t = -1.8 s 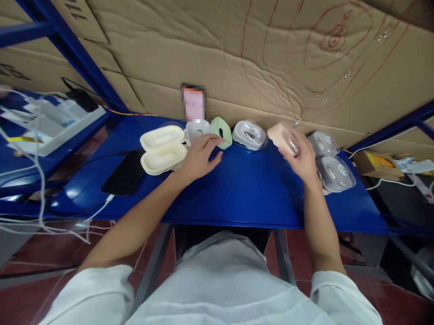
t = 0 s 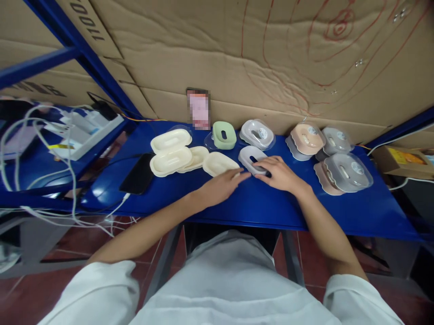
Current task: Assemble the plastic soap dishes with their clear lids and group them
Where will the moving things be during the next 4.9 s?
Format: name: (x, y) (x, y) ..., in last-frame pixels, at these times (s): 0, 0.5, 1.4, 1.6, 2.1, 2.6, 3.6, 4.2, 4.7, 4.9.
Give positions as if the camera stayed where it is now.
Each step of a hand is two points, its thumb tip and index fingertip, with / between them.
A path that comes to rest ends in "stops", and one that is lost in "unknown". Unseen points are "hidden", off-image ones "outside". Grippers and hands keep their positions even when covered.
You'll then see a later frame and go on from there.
small gray slotted soap tray: (253, 160) (240, 172) (242, 169) (243, 170) (240, 169) (239, 170) (241, 166) (281, 162) (309, 175) (303, 175)
small cream soap dish base: (220, 164) (237, 184) hidden hidden hidden hidden hidden hidden hidden hidden
small clear lid with sticker: (258, 133) (258, 133) (253, 137) (251, 138) (242, 154) (239, 166) (241, 164) (281, 161) (309, 173) (304, 173)
large gray slotted soap tray: (256, 135) (256, 135) (256, 135) (256, 135) (256, 135) (256, 135) (256, 135) (256, 135) (256, 135) (244, 136)
left hand: (234, 184)/(249, 174) (229, 185)/(237, 174) (242, 174)/(246, 157) (242, 175)/(245, 155) (232, 177)/(228, 150) (231, 179)/(231, 163) (233, 178)/(235, 158) (232, 166)/(237, 156) (226, 158)/(229, 147) (224, 157)/(228, 146)
right hand: (254, 176)/(251, 168) (244, 190)/(236, 177) (266, 148)/(266, 136) (257, 156)/(261, 137) (259, 170)/(254, 151) (247, 185)/(241, 161) (248, 178)/(242, 162) (282, 172)/(288, 157) (274, 169)/(280, 150) (252, 154)/(251, 143)

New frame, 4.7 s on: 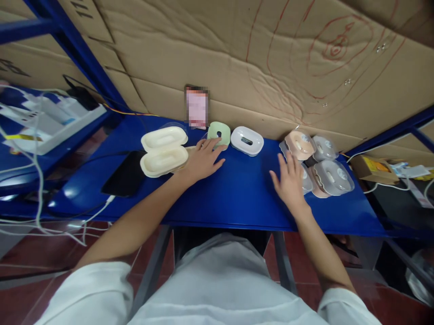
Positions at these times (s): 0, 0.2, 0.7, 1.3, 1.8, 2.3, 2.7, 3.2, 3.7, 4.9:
large gray slotted soap tray: (247, 141) (246, 140) (242, 145) (228, 159) (222, 192) (217, 192) (222, 193) (237, 195) (239, 194) (240, 191)
large cream soap dish base: (164, 161) (164, 161) (164, 161) (187, 180) (221, 209) (218, 206) (221, 207) hidden hidden hidden
large clear lid with sticker: (213, 141) (213, 141) (213, 141) (213, 141) (213, 141) (213, 141) (213, 141) (217, 139) (245, 190) (243, 188)
green slotted soap tray: (219, 135) (218, 133) (231, 154) (238, 164) stops
left hand: (224, 159)/(227, 149) (222, 158)/(227, 147) (225, 164)/(230, 163) (191, 196)/(201, 189) (207, 210)/(216, 199) (207, 205)/(209, 198) (208, 193)/(210, 187) (215, 148)/(211, 139) (224, 203)/(231, 196) (230, 204)/(233, 193)
right hand: (271, 172)/(277, 154) (250, 156)/(248, 145) (255, 158)/(249, 153) (244, 172)/(237, 165) (231, 212)/(227, 202) (232, 207)/(222, 201) (234, 211)/(227, 203) (250, 210)/(245, 200) (249, 210)/(252, 188) (253, 203)/(248, 186)

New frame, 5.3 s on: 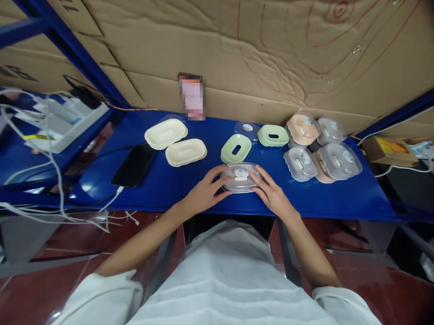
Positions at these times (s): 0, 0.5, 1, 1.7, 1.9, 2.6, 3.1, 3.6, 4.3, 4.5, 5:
large gray slotted soap tray: (240, 179) (258, 174) (311, 160) stops
large clear lid with sticker: (240, 175) (260, 171) (312, 157) stops
green slotted soap tray: (236, 149) (236, 149) (235, 157) (225, 139) (220, 130) (220, 130) (220, 130) (220, 130) (220, 130) (219, 130) (232, 149)
green slotted soap tray: (273, 135) (273, 135) (273, 135) (260, 144) (251, 152) (234, 153) (238, 156) (235, 153) (240, 150) (260, 140) (269, 137)
cream soap dish base: (186, 152) (186, 152) (186, 152) (186, 152) (178, 151) (230, 164) (238, 165) hidden hidden hidden hidden
clear lid with sticker: (247, 131) (247, 131) (247, 131) (247, 131) (247, 131) (247, 131) (252, 134) (236, 149) (241, 146) (261, 137) (270, 134)
left hand: (230, 192)/(234, 180) (234, 184)/(241, 168) (231, 172)/(225, 170) (222, 151)/(226, 146) (211, 149)/(211, 140) (224, 168)/(232, 157) (230, 168)/(233, 163) (227, 160)/(232, 142) (227, 156)/(229, 141) (219, 150)/(221, 139) (189, 140)/(185, 135)
right hand: (254, 191)/(250, 173) (266, 190)/(272, 173) (301, 170)/(322, 162) (255, 153)/(255, 146) (245, 163)/(244, 156) (236, 168)/(224, 165) (253, 146)/(255, 135) (244, 159)/(239, 147) (241, 161)/(241, 146) (260, 149)/(265, 134) (241, 162)/(239, 154)

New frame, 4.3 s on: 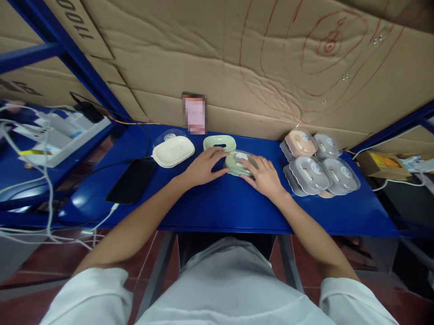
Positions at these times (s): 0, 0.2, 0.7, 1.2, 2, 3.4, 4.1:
green slotted soap tray: (220, 144) (220, 145) (233, 164) (233, 158) (225, 163) (234, 164) (232, 166)
green slotted soap tray: (241, 164) (260, 154) (269, 151) stops
clear lid with sticker: (241, 161) (261, 151) (270, 148) stops
cream soap dish base: (173, 152) (173, 152) (174, 150) (224, 169) (223, 174) hidden hidden
clear lid with sticker: (168, 137) (168, 137) (168, 137) (168, 137) (165, 144) (234, 161) (232, 166)
left hand: (228, 170)/(230, 155) (219, 164)/(222, 153) (190, 154)/(186, 149) (221, 177)/(228, 153) (198, 146)/(192, 136) (227, 171)/(233, 162) (227, 175)/(229, 157)
right hand: (242, 175)/(241, 160) (260, 163)/(264, 148) (242, 176)/(239, 168) (242, 171)/(237, 165) (237, 178)/(230, 171) (240, 178)/(241, 155) (240, 178)/(240, 156)

